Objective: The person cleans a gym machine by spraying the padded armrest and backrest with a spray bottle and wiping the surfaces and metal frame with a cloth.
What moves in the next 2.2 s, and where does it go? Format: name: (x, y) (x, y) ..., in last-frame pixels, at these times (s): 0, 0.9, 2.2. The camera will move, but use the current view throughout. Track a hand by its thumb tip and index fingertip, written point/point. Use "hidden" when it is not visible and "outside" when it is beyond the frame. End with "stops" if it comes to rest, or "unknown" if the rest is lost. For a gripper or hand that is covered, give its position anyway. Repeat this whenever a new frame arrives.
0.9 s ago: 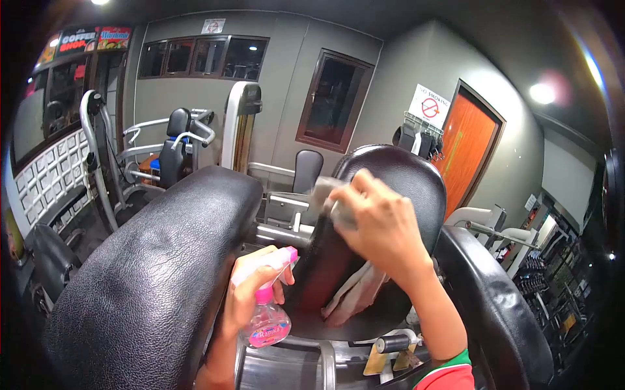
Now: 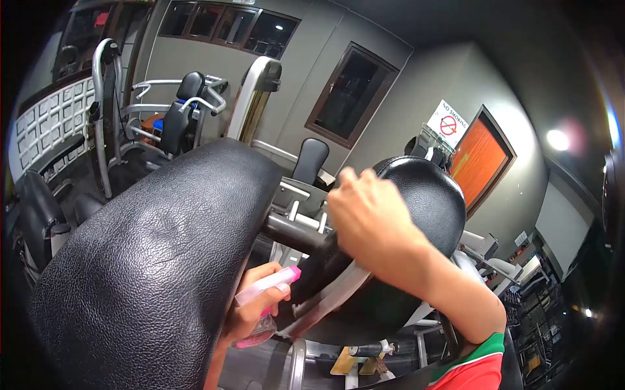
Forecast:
clear spray bottle with pink nozzle: (260, 310) (257, 315) (301, 323)
gray cleaning cloth: (332, 294) (321, 308) (364, 323)
left hand: (285, 290)/(287, 292) (280, 296)/(285, 297) (311, 299)/(321, 295)
right hand: (349, 221)/(348, 209) (331, 240)/(332, 232) (356, 302)/(353, 287)

